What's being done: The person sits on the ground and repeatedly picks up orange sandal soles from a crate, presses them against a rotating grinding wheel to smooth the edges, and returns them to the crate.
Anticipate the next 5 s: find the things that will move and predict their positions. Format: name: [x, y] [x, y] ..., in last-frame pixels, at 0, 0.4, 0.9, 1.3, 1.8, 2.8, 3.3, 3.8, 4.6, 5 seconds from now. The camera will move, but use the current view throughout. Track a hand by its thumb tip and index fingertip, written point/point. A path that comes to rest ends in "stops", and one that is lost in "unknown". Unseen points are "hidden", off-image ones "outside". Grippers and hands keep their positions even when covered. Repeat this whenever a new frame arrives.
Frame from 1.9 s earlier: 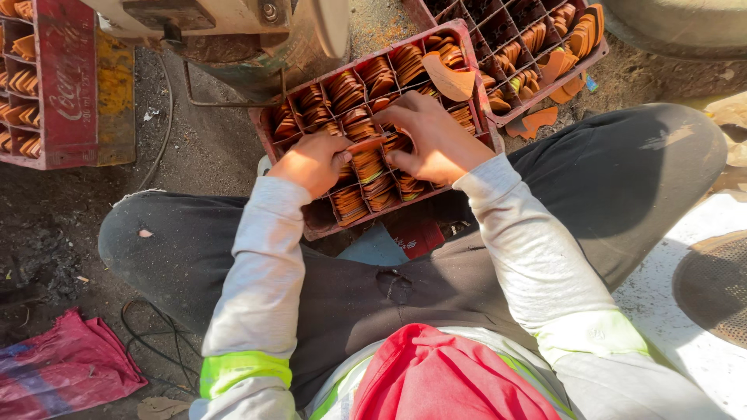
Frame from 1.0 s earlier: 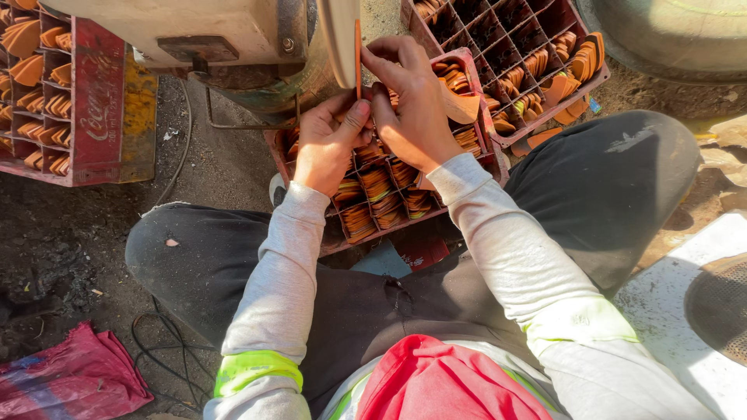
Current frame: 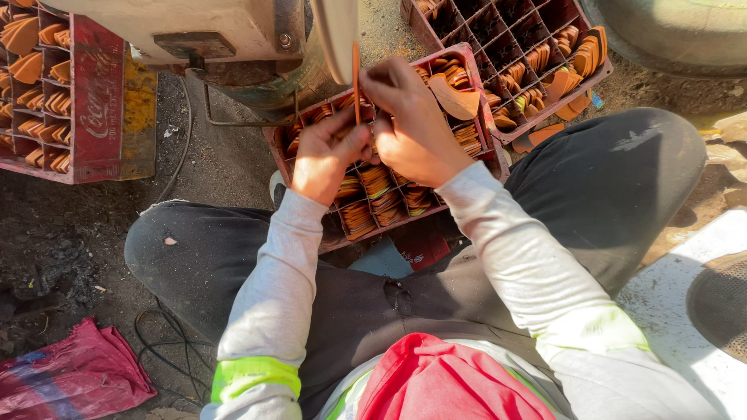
curved orange sole piece: [357, 84] [360, 71] [366, 78] [358, 85] [394, 130] [366, 109] [360, 54] [375, 98] [367, 65] [366, 118]
left hand: [366, 129]/[372, 111] [369, 119]/[369, 94] [369, 124]/[367, 99] [369, 131]/[373, 112] [391, 165]/[356, 121] [377, 139]/[372, 116] [365, 97]/[378, 87] [382, 136]/[382, 111] [371, 110]/[379, 94] [372, 148]/[351, 114]
right hand: [384, 120]/[357, 81] [383, 104]/[360, 59] [396, 116]/[371, 66] [395, 123]/[364, 72] [410, 118]/[403, 93] [401, 124]/[376, 105] [385, 82]/[361, 47] [404, 112]/[381, 91] [389, 107]/[365, 69] [403, 135]/[385, 121]

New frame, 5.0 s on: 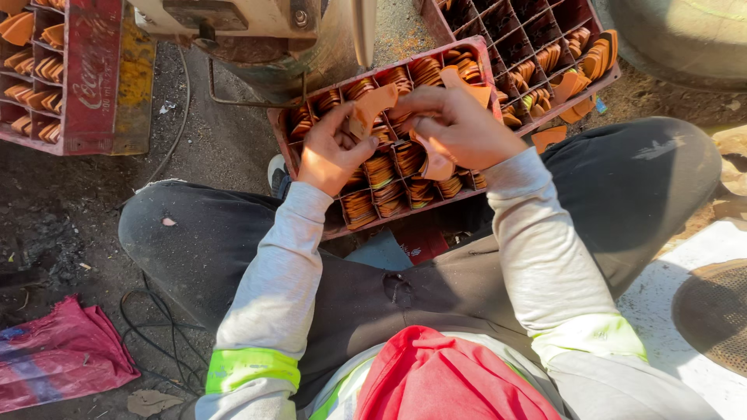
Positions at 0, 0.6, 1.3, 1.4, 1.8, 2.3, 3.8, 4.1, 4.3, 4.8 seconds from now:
curved orange sole piece: [372, 107] [416, 114] [427, 140] [427, 139] hidden hidden hidden hidden hidden hidden
stack of orange sole pieces: [437, 161] [437, 161] [429, 163] [429, 163] [419, 149] [389, 151] [438, 93] outside [503, 32] [530, 32]
left hand: [375, 138]/[356, 103] [405, 156]/[418, 147] [423, 155]/[421, 149] [418, 155]/[421, 156] [405, 125]/[418, 142] [375, 120]/[380, 119] [355, 125]/[361, 103] [332, 145]/[340, 139] [330, 164]/[338, 159] [346, 176]/[348, 170]
right hand: [410, 126]/[392, 111] [427, 115]/[418, 104] [424, 152]/[446, 131] [423, 152]/[447, 131] [410, 157]/[435, 135] [378, 176]/[398, 128] [405, 118]/[432, 91] outside [467, 44]/[507, 19] [499, 35]/[537, 22]

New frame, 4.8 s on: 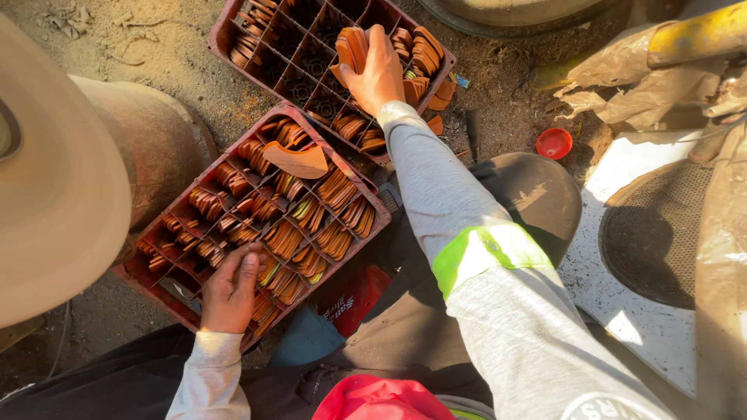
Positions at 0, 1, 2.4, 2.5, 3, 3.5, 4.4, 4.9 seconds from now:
stack of orange sole pieces: [353, 51] [336, 72] [345, 76] [345, 75] [339, 78] stops
pair of curved orange sole pieces: [296, 161] [296, 161] [296, 161] [296, 161] [285, 152] [286, 156] [248, 272] [253, 256]
left hand: [253, 257]/[257, 245] [273, 259]/[269, 247] [281, 263]/[271, 244] [279, 262]/[267, 241] [273, 262]/[254, 242] [286, 237]/[265, 216] [236, 208]/[245, 188] [236, 202]/[245, 187]
right hand: [333, 56]/[361, 31] [330, 86]/[341, 46] [356, 77]/[347, 49] [356, 62]/[350, 35] [314, 149]/[306, 124] [313, 137]/[305, 120] [291, 214]/[279, 201] [289, 207]/[279, 195]

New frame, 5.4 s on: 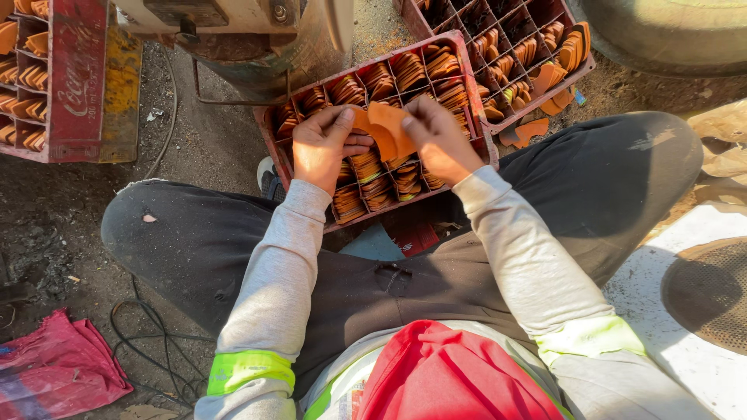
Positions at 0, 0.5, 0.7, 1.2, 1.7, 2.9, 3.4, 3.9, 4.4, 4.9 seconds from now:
pair of curved orange sole pieces: [385, 129] [361, 137] [357, 134] [357, 136] [364, 134] [428, 55] [590, 144] [524, 119] hidden hidden
left hand: [347, 110]/[356, 108] [334, 115]/[346, 98] [328, 112]/[340, 94] [327, 106]/[338, 97] [329, 107]/[344, 99] [356, 140]/[354, 128] [276, 155]/[280, 147] [273, 161]/[275, 153] [261, 149]/[258, 137] [322, 172]/[326, 167]
right hand: [405, 116]/[402, 116] [363, 165]/[366, 135] [359, 171]/[363, 136] [359, 165]/[364, 137] [377, 142]/[371, 132] [424, 77]/[452, 52] [569, 133]/[595, 139] [497, 114]/[525, 112] [691, 94]/[680, 83] [386, 185]/[378, 172]

